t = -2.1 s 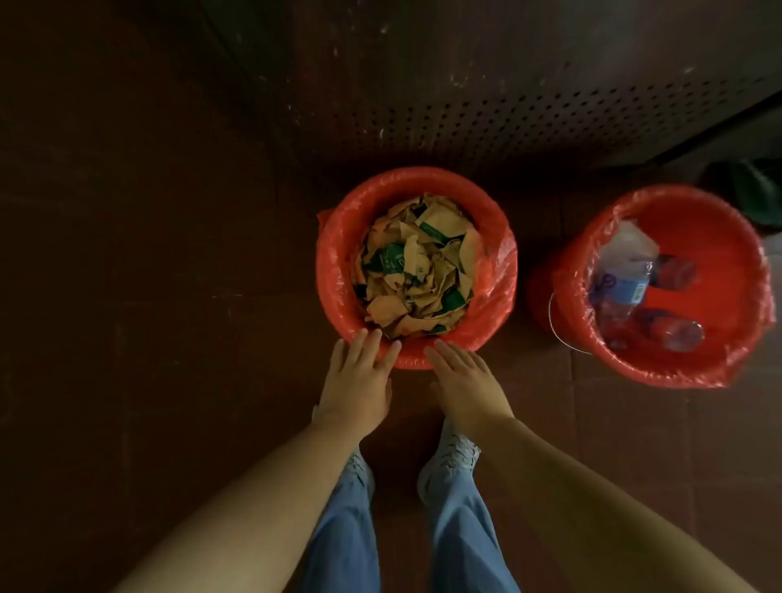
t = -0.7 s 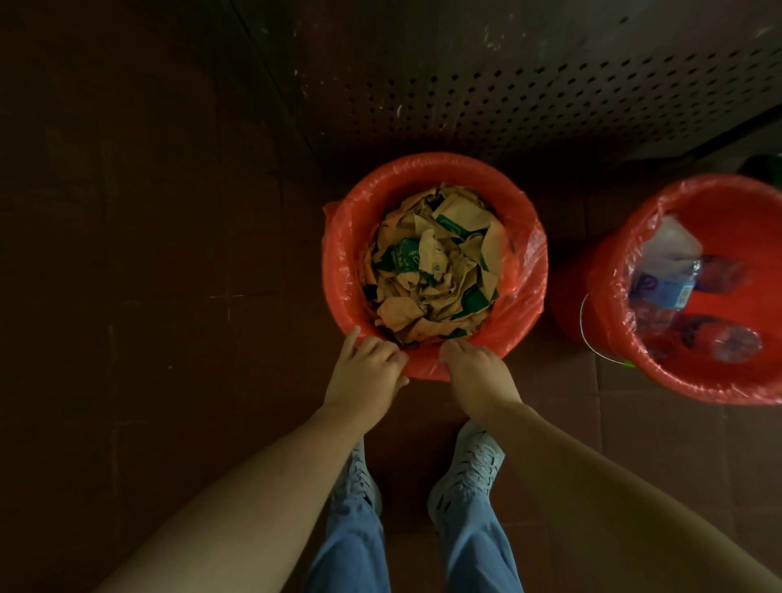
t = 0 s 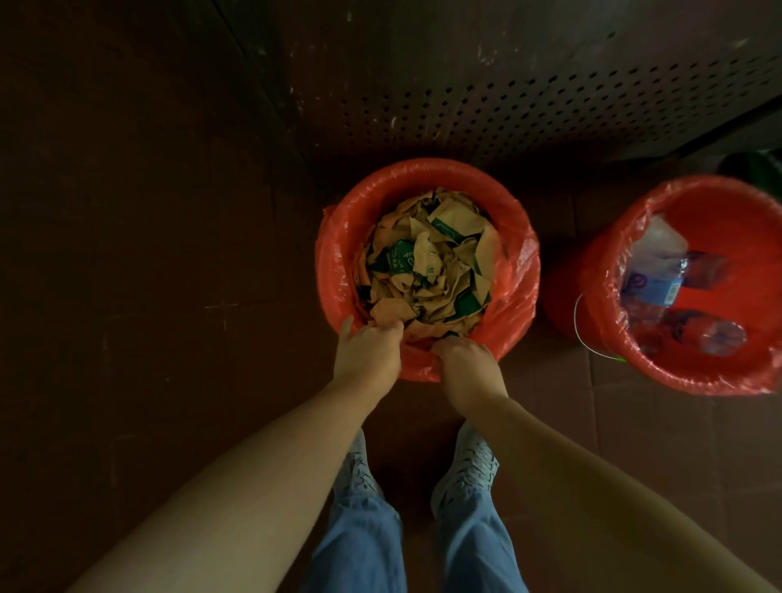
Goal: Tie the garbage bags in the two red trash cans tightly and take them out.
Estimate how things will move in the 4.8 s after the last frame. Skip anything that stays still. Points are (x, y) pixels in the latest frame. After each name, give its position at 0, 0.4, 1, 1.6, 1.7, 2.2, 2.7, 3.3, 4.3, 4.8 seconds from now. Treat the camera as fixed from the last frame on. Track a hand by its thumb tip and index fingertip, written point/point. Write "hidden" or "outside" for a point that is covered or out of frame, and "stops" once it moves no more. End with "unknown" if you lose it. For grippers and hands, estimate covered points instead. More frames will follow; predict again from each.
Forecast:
red garbage bag of brown paper scraps: (428, 265) (428, 260) (430, 255) (435, 253) (436, 253) (441, 255) (444, 254) (438, 254) (432, 264) (426, 264)
left hand: (392, 338)/(400, 340) (419, 358)/(404, 344) (385, 340)/(400, 313) (391, 334)/(405, 312) (396, 329)/(412, 308) (443, 342)/(452, 320) (472, 286)/(468, 268) (480, 319)/(485, 291) (373, 289)/(370, 257) (327, 300)/(314, 295)
right hand: (438, 360)/(429, 351) (443, 338)/(432, 332) (447, 344)/(440, 311) (473, 344)/(459, 332) (467, 346)/(455, 333) (534, 311)/(514, 301) (480, 341)/(459, 329) (541, 292)/(533, 292) (463, 259)/(460, 283) (443, 248)/(436, 260)

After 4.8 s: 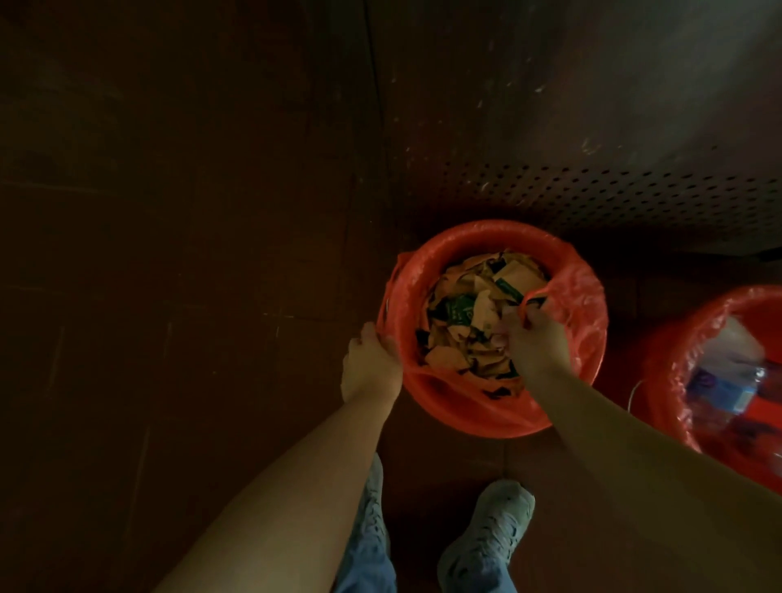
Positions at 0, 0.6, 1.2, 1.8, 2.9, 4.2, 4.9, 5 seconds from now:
red garbage bag of brown paper scraps: (489, 318) (490, 316) (479, 319) (502, 329) (472, 331) (472, 324) stops
left hand: (389, 333)/(376, 325) (388, 311)/(392, 310) (446, 292)/(457, 294) (469, 318)/(503, 328) (461, 363)/(464, 367) (364, 317)/(370, 308) (418, 274)/(446, 275) (426, 296)/(464, 284)
right hand: (511, 308)/(501, 317) (511, 315)/(512, 326) (489, 331)/(494, 365) (546, 332)/(520, 330) (454, 361)/(440, 339) (573, 347)/(565, 346) (535, 260)/(526, 261) (530, 267)/(507, 255)

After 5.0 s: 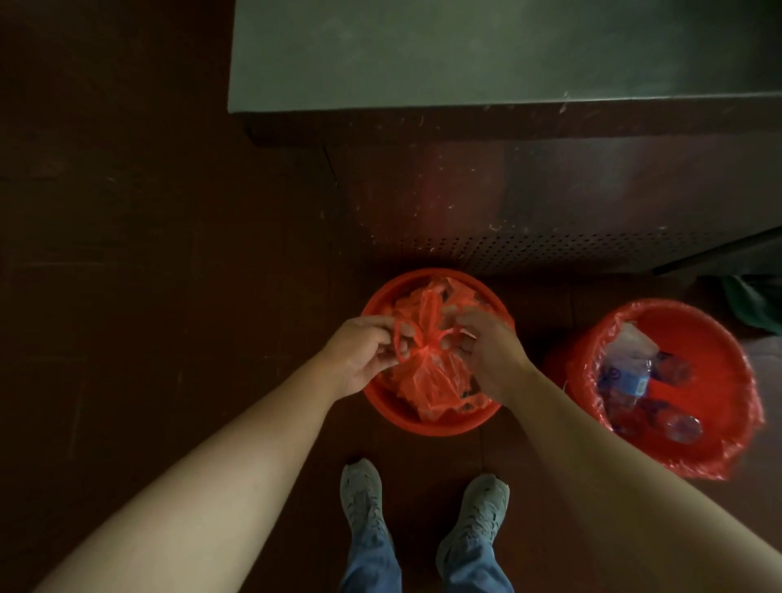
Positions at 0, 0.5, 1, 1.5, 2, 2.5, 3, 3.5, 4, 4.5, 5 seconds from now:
red garbage bag of plastic bottles: (663, 388) (663, 388) (663, 388) (663, 388) (663, 388) (663, 388) (663, 388) (663, 388) (663, 388) (663, 388) (649, 378)
left hand: (393, 346)/(415, 337) (432, 356)/(410, 367) (387, 347)/(377, 354) (371, 340)/(359, 336) (370, 342)/(369, 347) (399, 340)/(390, 311) (502, 381)/(494, 357) (672, 434)/(642, 406) outside/(770, 428) (705, 454)/(703, 427) (629, 465)/(627, 447)
right hand: (456, 321)/(441, 314) (419, 372)/(405, 349) (445, 353)/(447, 353) (502, 352)/(505, 353) (482, 370)/(474, 357) (512, 366)/(504, 369) (607, 423)/(604, 433) outside/(777, 506) outside (781, 495)/(759, 467) (680, 477)/(668, 467)

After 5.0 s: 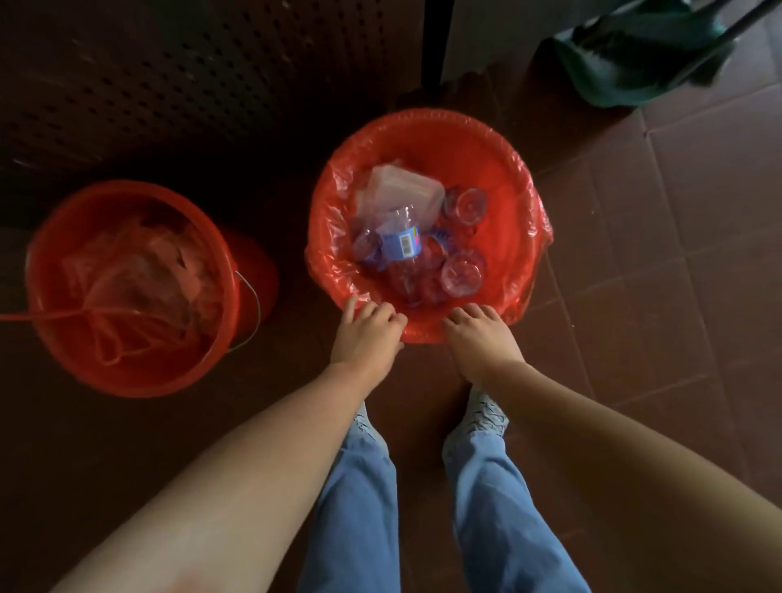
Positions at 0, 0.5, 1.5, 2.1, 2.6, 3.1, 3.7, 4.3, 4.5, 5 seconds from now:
red garbage bag of plastic bottles: (428, 229) (427, 226) (425, 223) (427, 216) (427, 226) (423, 235) (398, 232) (400, 236) (405, 229) (401, 243)
left hand: (400, 346)/(399, 325) (424, 341)/(407, 321) (389, 289)/(396, 284) (357, 268)/(360, 266) (369, 275)/(382, 262) (385, 277)/(393, 242) (327, 275)/(325, 240) (298, 235)/(303, 233) (323, 201)/(330, 197) (335, 252)/(332, 245)
right hand: (453, 341)/(446, 332) (452, 312)/(448, 308) (455, 316)/(453, 299) (490, 289)/(480, 272) (447, 310)/(437, 282) (530, 220)/(552, 205) (390, 265)/(387, 270) (418, 266)/(431, 252) (420, 250)/(445, 269) (461, 241)/(472, 265)

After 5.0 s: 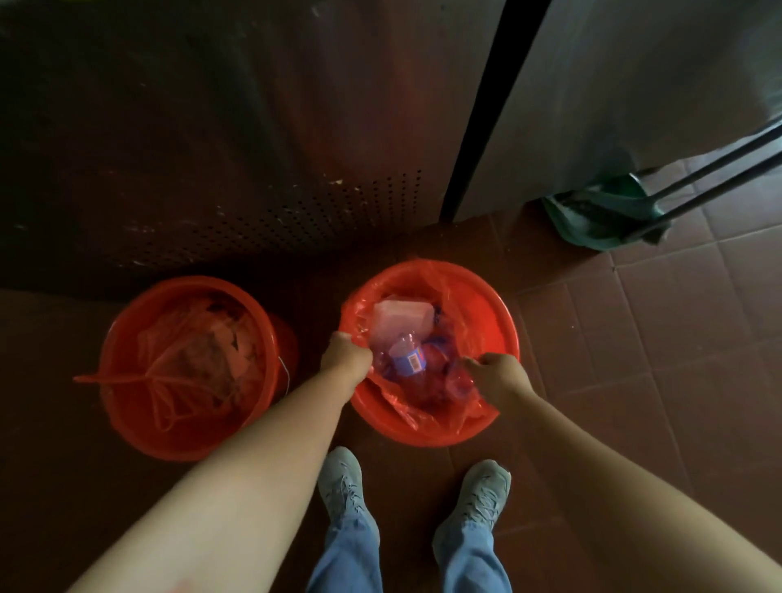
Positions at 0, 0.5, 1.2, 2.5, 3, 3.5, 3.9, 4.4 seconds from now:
left hand: (365, 355)/(362, 347) (339, 292)/(342, 293) (398, 319)/(406, 322) (399, 350)/(390, 346) (321, 308)/(309, 320) (384, 330)/(392, 330) (382, 340)/(403, 329) (395, 352)/(400, 345)
right hand: (465, 358)/(472, 380) (451, 351)/(456, 367) (467, 339)/(451, 334) (427, 345)/(428, 349) (529, 330)/(530, 345) (487, 321)/(477, 318) (454, 332)/(425, 333) (420, 371)/(402, 366)

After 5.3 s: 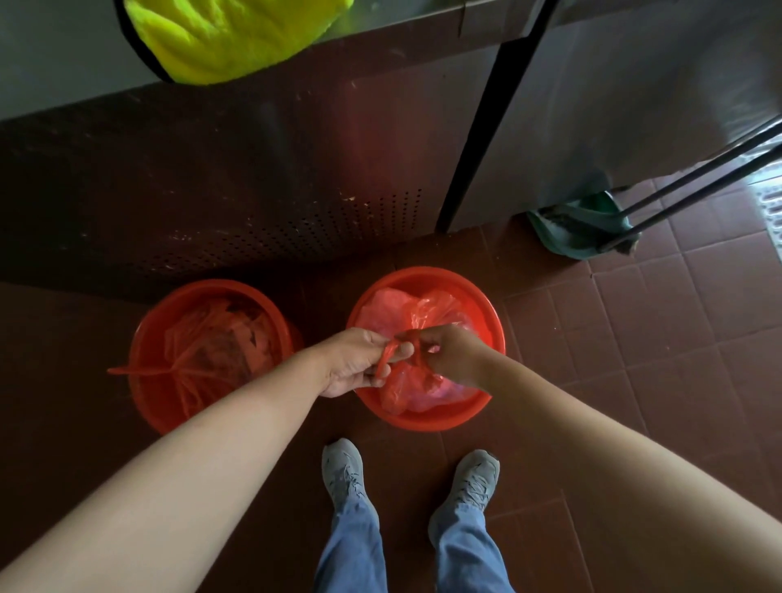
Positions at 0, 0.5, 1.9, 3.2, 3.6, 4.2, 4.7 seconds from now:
red garbage bag of plastic bottles: (419, 348) (419, 349) (424, 350) (338, 429) outside outside outside
left hand: (417, 353)/(412, 357) (399, 354)/(393, 355) (391, 349)/(391, 346) (179, 441)/(206, 419) outside/(53, 408) outside outside
right hand: (429, 353)/(399, 340) (419, 356)/(426, 362) (467, 356)/(464, 346) (443, 349)/(450, 373) (227, 452)/(263, 484) outside outside

